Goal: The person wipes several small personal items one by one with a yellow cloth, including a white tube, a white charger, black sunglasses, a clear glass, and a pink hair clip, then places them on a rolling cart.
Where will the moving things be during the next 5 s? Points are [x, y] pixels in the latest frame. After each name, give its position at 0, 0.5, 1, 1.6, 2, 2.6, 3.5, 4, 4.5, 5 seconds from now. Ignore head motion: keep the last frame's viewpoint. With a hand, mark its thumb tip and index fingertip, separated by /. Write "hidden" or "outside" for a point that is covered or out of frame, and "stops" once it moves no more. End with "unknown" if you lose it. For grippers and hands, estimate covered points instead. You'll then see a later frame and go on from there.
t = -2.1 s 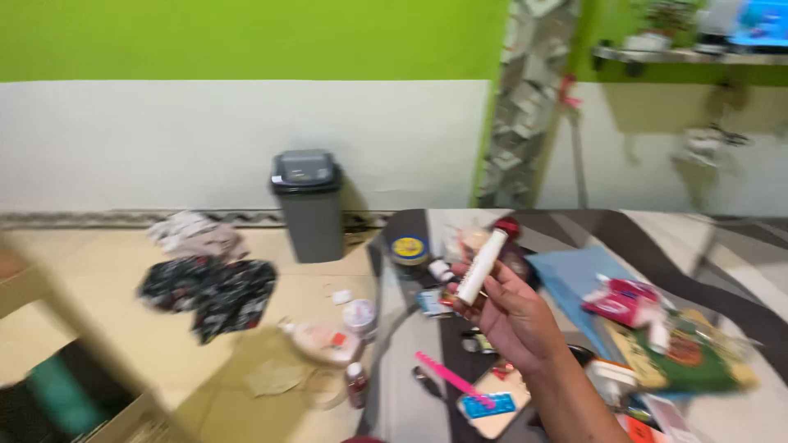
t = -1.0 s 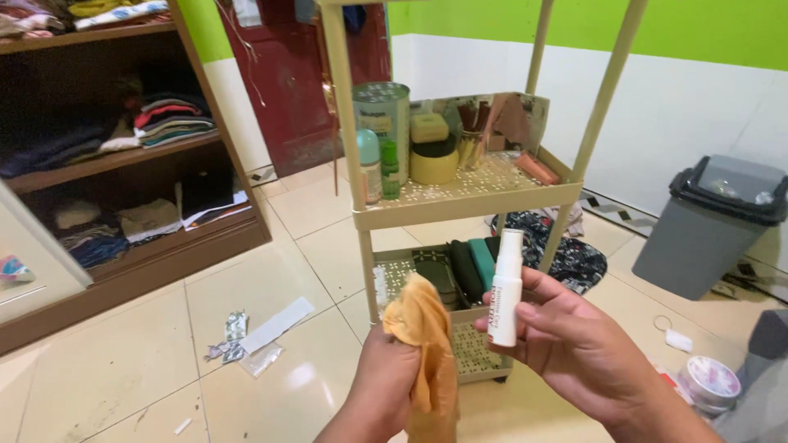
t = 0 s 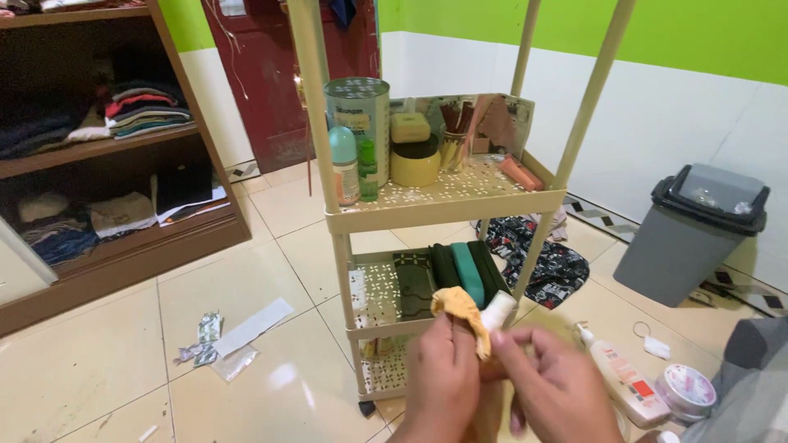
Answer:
yellow cloth: [461, 315] [475, 326] [485, 400] [489, 341] [479, 341] [459, 322] [417, 348] [442, 328] [432, 367] [453, 327]
white Poetry spray bottle: [495, 315] [506, 321] [499, 342] [532, 313] [523, 308] [504, 330] [471, 367] [482, 376] [481, 369] [488, 376]
small clear bottle cap: [504, 302] [519, 310] [532, 308] [561, 290] [550, 271] hidden hidden hidden hidden hidden
left hand: [465, 320]/[471, 327] [476, 324]/[478, 331] [476, 336]/[503, 346] [489, 345]/[502, 328] [484, 346]/[500, 339] [473, 338]/[461, 329] [389, 290]/[414, 294] [444, 321]/[457, 308] [412, 301]/[431, 299] [451, 317]/[457, 330]
right hand: [504, 344]/[503, 344] [509, 322]/[499, 338] [526, 324]/[500, 319] [547, 300]/[531, 310] [526, 324]/[509, 296] [470, 385]/[475, 347] [494, 365]/[457, 350] [492, 365]/[462, 347] [500, 361]/[465, 351] [480, 376]/[472, 353]

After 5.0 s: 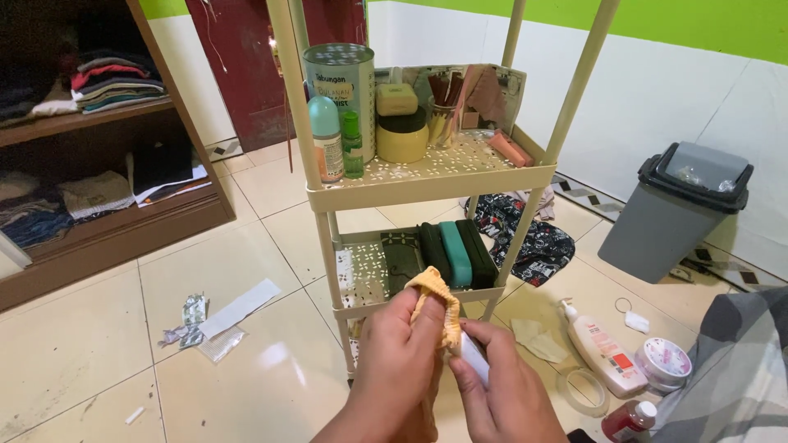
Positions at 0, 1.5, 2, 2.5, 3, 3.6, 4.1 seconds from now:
yellow cloth: [437, 310] [439, 353] [458, 362] [447, 351] [452, 348] [470, 344] [471, 358]
white Poetry spray bottle: [473, 357] [484, 332] [508, 319] [530, 300] [521, 310] [511, 312] [523, 309]
left hand: [436, 299]/[442, 313] [434, 301]/[453, 291] [468, 331]/[483, 322] [433, 305]/[458, 302] [437, 316]/[474, 321] [476, 366]/[487, 348] [461, 344]/[472, 330]
right hand: [465, 357]/[457, 335] [498, 330]/[480, 318] [488, 336]/[480, 310] [515, 311]/[501, 302] [501, 326]/[491, 310] [498, 312]/[491, 346] [500, 320]/[487, 325]

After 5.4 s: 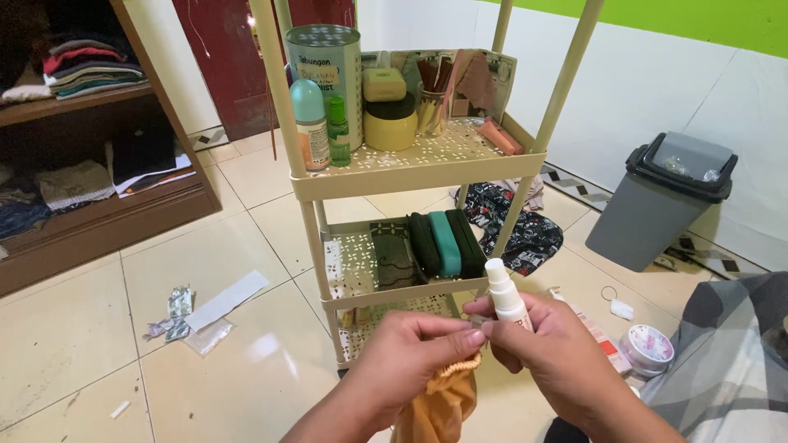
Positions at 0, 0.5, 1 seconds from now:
yellow cloth: [441, 400] [433, 377] [436, 384]
white Poetry spray bottle: [508, 305] [498, 312] [477, 324]
small clear bottle cap: [478, 325] [450, 291] [446, 287]
left hand: [473, 336]/[482, 339] [444, 300]/[461, 309] [438, 297]/[466, 294]
right hand: [489, 327]/[472, 316] [493, 313]/[480, 308] [475, 339]/[468, 322]

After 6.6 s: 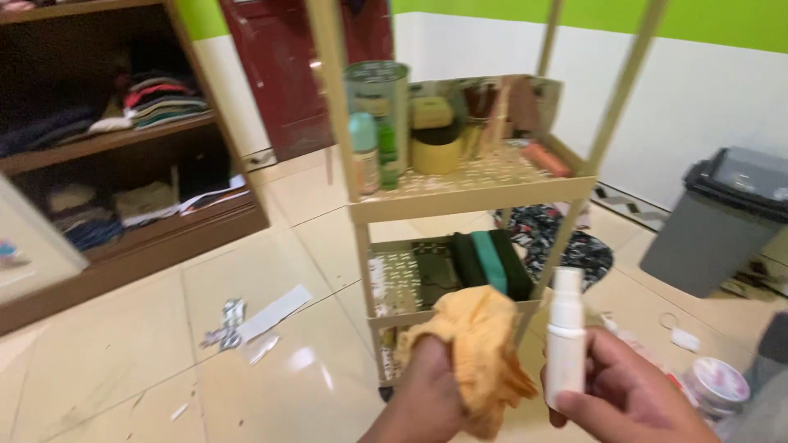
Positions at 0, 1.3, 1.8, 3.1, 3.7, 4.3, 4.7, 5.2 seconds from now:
yellow cloth: [475, 351] [437, 331] [447, 359] [468, 389] [463, 384] [478, 386] [472, 391] [468, 407]
white spray bottle: [565, 340] [461, 404] [480, 360] [500, 343] [510, 321] [527, 324] [507, 345] [491, 348]
left hand: [499, 418]/[506, 375] [423, 316]/[443, 315] [416, 304]/[447, 298] [443, 331]/[469, 342] [453, 346]/[466, 324] [464, 351]/[480, 331] [465, 352]/[487, 354] [438, 347]/[463, 343]
right hand: [564, 407]/[549, 356] [447, 429]/[459, 365] [516, 380]/[479, 359] [511, 350]/[493, 334] [544, 309]/[512, 307] [550, 312]/[527, 311] [510, 345]/[499, 345] [482, 371]/[472, 340]

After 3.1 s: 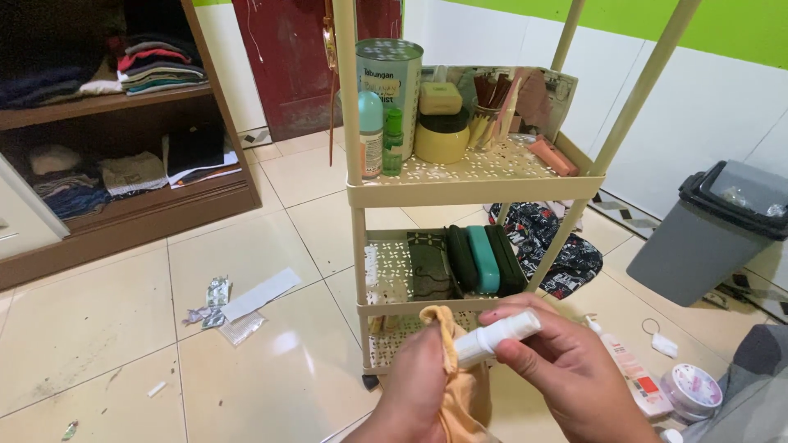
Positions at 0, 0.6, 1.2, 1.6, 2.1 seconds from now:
yellow cloth: [458, 381] [455, 375] [470, 378] [464, 384] [458, 398]
white spray bottle: [495, 337] [505, 317] [522, 320] [501, 339] [484, 341]
left hand: [436, 323]/[462, 335] [447, 337]/[461, 317] [459, 343]/[475, 325] [460, 344]/[481, 348] [431, 338]/[455, 336]
right hand: [505, 345]/[488, 328] [540, 306]/[508, 302] [546, 309]/[523, 307] [504, 340]/[492, 340] [474, 364]/[465, 333]

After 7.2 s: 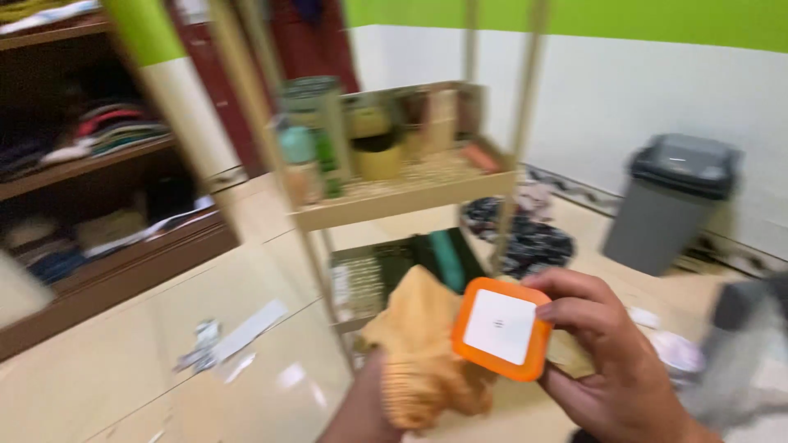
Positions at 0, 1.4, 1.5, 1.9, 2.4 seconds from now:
yellow cloth: [421, 347] [374, 371] [371, 370] [375, 363] [382, 341]
orange and white charger: [500, 327] [387, 360] [390, 359] [433, 325] [438, 326]
left hand: [445, 428]/[441, 372] [356, 323]/[381, 324] [355, 325]/[380, 321] [367, 324]/[393, 315] [390, 344]/[403, 324]
right hand: [526, 363]/[543, 313] [406, 379]/[410, 329] [405, 381]/[408, 333] [437, 349]/[440, 312] [457, 320]/[433, 311]

